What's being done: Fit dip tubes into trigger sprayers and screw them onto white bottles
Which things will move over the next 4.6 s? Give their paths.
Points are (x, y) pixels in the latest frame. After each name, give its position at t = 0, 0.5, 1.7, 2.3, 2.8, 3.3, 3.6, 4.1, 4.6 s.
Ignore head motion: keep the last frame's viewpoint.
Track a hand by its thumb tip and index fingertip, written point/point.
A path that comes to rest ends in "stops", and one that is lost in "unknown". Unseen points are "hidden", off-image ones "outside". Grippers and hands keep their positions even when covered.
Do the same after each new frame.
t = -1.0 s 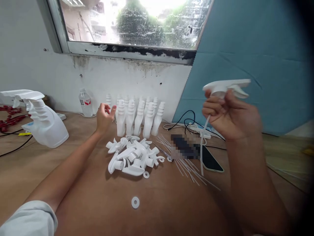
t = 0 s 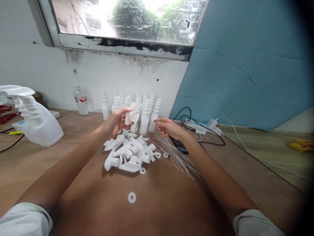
white trigger sprayer: (132, 114) (128, 117) (135, 123) (137, 123) (135, 119) (134, 121) (136, 121) (135, 120) (134, 119)
clear-handled screwdriver: (162, 150) (162, 150) (172, 128) (160, 137) (164, 139) (159, 144) (157, 147) (166, 140) (165, 127)
left hand: (133, 109)/(133, 116) (133, 106)/(130, 115) (139, 111)/(137, 123) (140, 112)/(138, 123) (136, 108)/(134, 120) stops
right hand: (154, 123)/(154, 123) (157, 138)/(157, 139) (159, 122)/(157, 123) (153, 134)/(155, 138) (151, 132)/(157, 140) unknown

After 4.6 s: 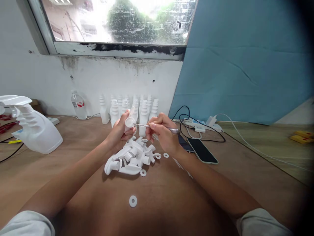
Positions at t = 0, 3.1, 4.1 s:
white trigger sprayer: (17, 102) (102, 92) (179, 101)
white plastic bottle: (41, 133) (110, 140) (145, 175)
left hand: (131, 110)/(131, 124) (102, 115)/(87, 136) (166, 162)/(161, 160)
right hand: (151, 125)/(158, 130) (151, 132)/(141, 119) (192, 120)/(162, 112)

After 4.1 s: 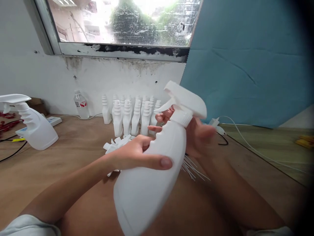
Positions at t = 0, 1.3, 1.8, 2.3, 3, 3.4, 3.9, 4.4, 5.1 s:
white trigger sprayer: (184, 104) hidden hidden (284, 61) (141, 127) (142, 128) (134, 122) (131, 123) (135, 132)
white plastic bottle: (150, 177) (97, 110) (108, 119) stops
thin white dip tube: hidden hidden hidden (204, 104) (167, 161) (170, 157) (175, 152) hidden hidden
left hand: (171, 165)/(165, 162) (98, 102)/(97, 104) (112, 116)/(105, 113) (105, 108)/(100, 109) (148, 125)/(148, 122) (147, 128)/(147, 124) (136, 116)/(136, 115) (134, 115)/(135, 115) (144, 120)/(138, 127)

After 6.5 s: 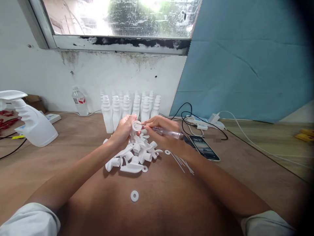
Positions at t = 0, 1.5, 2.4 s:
white trigger sprayer: (136, 128) (135, 130) (129, 132)
clear-handled screwdriver: (164, 132) (159, 122) (152, 128)
left hand: (139, 115)/(136, 120) (141, 118)/(136, 122) (136, 127)/(130, 128)

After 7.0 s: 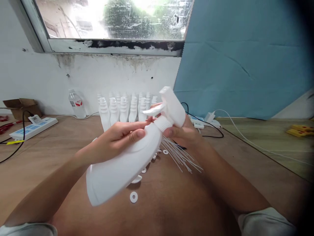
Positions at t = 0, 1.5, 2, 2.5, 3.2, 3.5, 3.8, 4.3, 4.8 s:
white trigger sprayer: (169, 108) hidden (256, 72) (230, 74) (227, 76) (218, 77) (187, 96) (141, 123) (137, 122)
white plastic bottle: (124, 164) (82, 113) (96, 119) (95, 118) stops
thin white dip tube: hidden hidden (172, 79) (169, 99) (169, 98) (178, 107) (169, 117) (170, 150) (170, 148)
left hand: (146, 131)/(155, 135) (88, 100)/(80, 94) (100, 110)/(92, 104) (96, 106)/(89, 104) (98, 128)/(96, 116) (95, 126)/(90, 113) (95, 110)/(85, 98) (140, 131)/(140, 120) (141, 128)/(140, 120)

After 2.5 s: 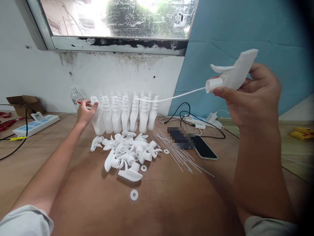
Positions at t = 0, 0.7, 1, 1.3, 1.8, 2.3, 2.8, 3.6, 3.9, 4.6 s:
white trigger sprayer: (235, 73) (232, 76) (223, 76) (190, 95) (143, 121) (139, 121) (139, 121) (123, 117) (127, 121) (131, 126)
thin white dip tube: (172, 98) (172, 97) (180, 107) (171, 117) (172, 149) (172, 147) (172, 148) hidden hidden hidden
left hand: (98, 104)/(90, 102) (99, 126)/(98, 114) (97, 124)/(91, 111) (96, 108)/(87, 96) (142, 130)/(141, 119) (144, 127)/(142, 119) (142, 125)/(141, 117) (125, 104)/(126, 113) (131, 109)/(130, 119) (137, 114)/(133, 125)
right hand: (209, 95)/(231, 72) (208, 92)/(223, 77) (205, 93)/(223, 78) (184, 106)/(187, 95) (148, 132)/(142, 119) (146, 131)/(156, 135) (143, 130)/(151, 139) (151, 141)/(154, 141) (152, 137)/(150, 136) (157, 126)/(153, 123)

